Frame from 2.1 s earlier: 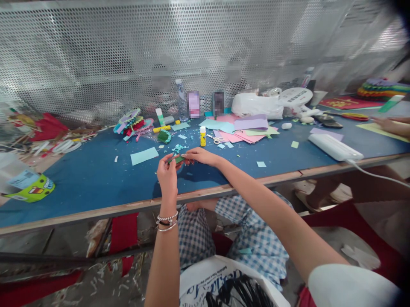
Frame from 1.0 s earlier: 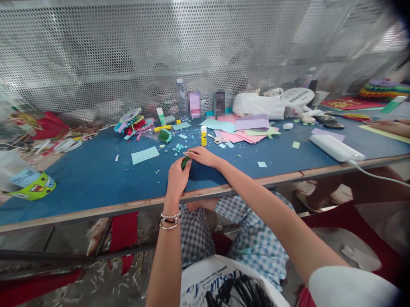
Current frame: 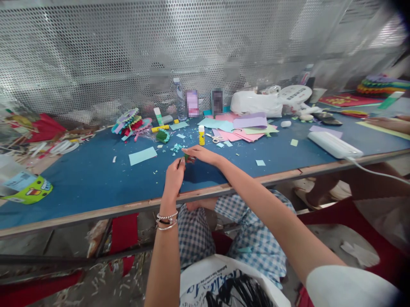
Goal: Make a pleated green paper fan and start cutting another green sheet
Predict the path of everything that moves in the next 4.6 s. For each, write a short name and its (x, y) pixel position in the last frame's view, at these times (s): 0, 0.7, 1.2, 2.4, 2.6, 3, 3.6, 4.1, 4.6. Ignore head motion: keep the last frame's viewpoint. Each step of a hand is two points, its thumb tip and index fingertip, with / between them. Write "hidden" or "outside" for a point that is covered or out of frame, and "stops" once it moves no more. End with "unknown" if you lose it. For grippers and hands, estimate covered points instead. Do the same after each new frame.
green pleated paper fan: (186, 159) (186, 160) (186, 159) (181, 152) (181, 152) (175, 146) (174, 150) stops
left hand: (184, 159)/(188, 163) (185, 159)/(187, 168) (184, 159)/(188, 167) (178, 157)/(178, 158) (179, 157)/(180, 159) (160, 158)/(162, 157) (172, 157)/(167, 157) (167, 158)/(165, 159) (166, 158)/(165, 161)
right hand: (182, 150)/(190, 161) (183, 153)/(189, 161) (183, 152)/(192, 161) (185, 144)/(181, 145) (184, 149)/(185, 147) (185, 149)/(188, 146) (184, 155)/(189, 151) (184, 159)/(183, 154) (184, 163)/(182, 160)

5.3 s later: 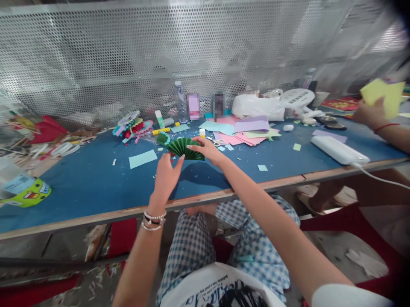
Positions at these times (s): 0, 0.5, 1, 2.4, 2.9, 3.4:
green pleated paper fan: (186, 148) (192, 166) stops
green pleated paper fan: (163, 138) (166, 139) (164, 139) (180, 146) stops
yellow glue stick: (202, 134) (202, 135) (202, 138) (197, 137) (193, 139) (192, 139)
left hand: (183, 157)/(178, 155) (164, 133)/(155, 134) (163, 139)/(156, 141) (178, 137)/(179, 136) (180, 137)/(178, 144) (180, 138)/(179, 144)
right hand: (188, 146)/(190, 144) (202, 137)/(201, 141) (200, 144)/(203, 138) (199, 132)/(201, 137) (194, 137)/(196, 139) (193, 140)/(194, 137)

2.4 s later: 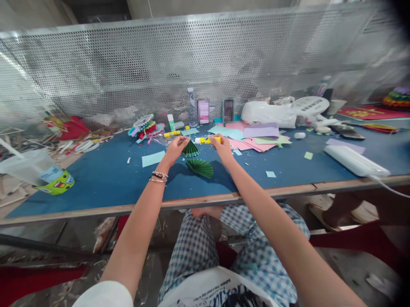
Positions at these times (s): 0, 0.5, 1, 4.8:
yellow glue stick: (208, 141) (203, 143) (203, 142) (204, 149)
left hand: (189, 140)/(190, 139) (191, 140)/(188, 147) (191, 141)/(189, 147) (196, 144)/(196, 146)
right hand: (209, 136)/(210, 141) (204, 141)/(206, 142) (204, 143)/(204, 141) (200, 149)/(203, 147)

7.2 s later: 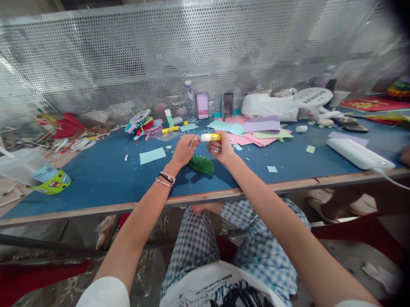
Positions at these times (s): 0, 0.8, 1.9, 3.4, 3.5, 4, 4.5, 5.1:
green pleated paper fan: (192, 158) (186, 158) (186, 158) (223, 184) (223, 185) (223, 186) (223, 186) (221, 191)
yellow glue stick: (211, 137) (210, 140) (215, 135) (234, 171) (234, 172) (235, 171) (235, 174) (227, 176)
left hand: (200, 140)/(201, 146) (194, 135)/(195, 145) (116, 211)/(120, 192) (225, 189)/(225, 183) (224, 189)/(225, 183) (221, 196)/(221, 187) (226, 200)/(222, 194) (225, 200)/(221, 196)
right hand: (215, 130)/(217, 139) (211, 135)/(215, 141) (220, 129)/(221, 136) (242, 149)/(242, 163) (240, 149)/(240, 164) (245, 151)/(244, 163) (247, 152)/(245, 166) (226, 157)/(227, 175)

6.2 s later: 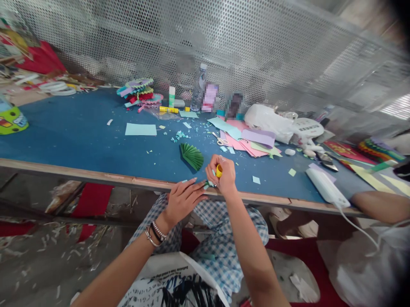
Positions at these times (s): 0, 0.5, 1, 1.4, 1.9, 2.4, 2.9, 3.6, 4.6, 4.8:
green pleated paper fan: (208, 185) (209, 184) (210, 182) (214, 179) (213, 180) (210, 183) (206, 187) hidden (205, 183) (205, 184)
yellow glue stick: (218, 172) (218, 172) (223, 170) (231, 167) (223, 144) (210, 161) (208, 171) (212, 172) (216, 169) (215, 171)
left hand: (205, 196)/(206, 190) (204, 196)/(205, 190) (204, 196)/(205, 190) (205, 196)/(205, 191) (205, 196)/(205, 190) (204, 197)/(206, 191) (204, 196)/(207, 192) (204, 197)/(208, 191) (206, 195)/(202, 185) (206, 188)/(205, 179)
right hand: (220, 155)/(215, 172) (221, 154)/(218, 171) (226, 152)/(222, 169) (246, 149)/(239, 163) (221, 143)/(221, 138) (220, 153)/(224, 158) (210, 162)/(217, 177) (204, 169)/(214, 184) (219, 161)/(227, 162) (218, 162)/(225, 163)

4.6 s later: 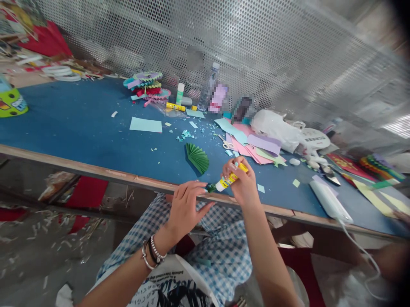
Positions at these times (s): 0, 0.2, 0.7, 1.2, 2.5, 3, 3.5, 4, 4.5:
green pleated paper fan: (197, 159) (197, 159) (197, 159) (197, 159) (189, 158) (187, 161) (209, 169) (195, 186) (191, 191)
yellow glue stick: (231, 177) (230, 179) (231, 180) (272, 157) (228, 156) stops
left hand: (211, 201)/(208, 190) (212, 193)/(211, 183) (209, 192)/(212, 186) (210, 192)/(212, 185) (209, 193)/(211, 187) (208, 194)/(210, 186) (208, 193)/(210, 186) (204, 193)/(207, 186) (204, 193)/(209, 183)
right hand: (230, 167)/(238, 168) (229, 168)/(235, 170) (235, 168)/(236, 179) (275, 158)/(265, 157) (208, 159)/(198, 162) (193, 165)/(189, 159) (216, 175)/(209, 153) (211, 192)/(193, 178) (209, 197)/(190, 193)

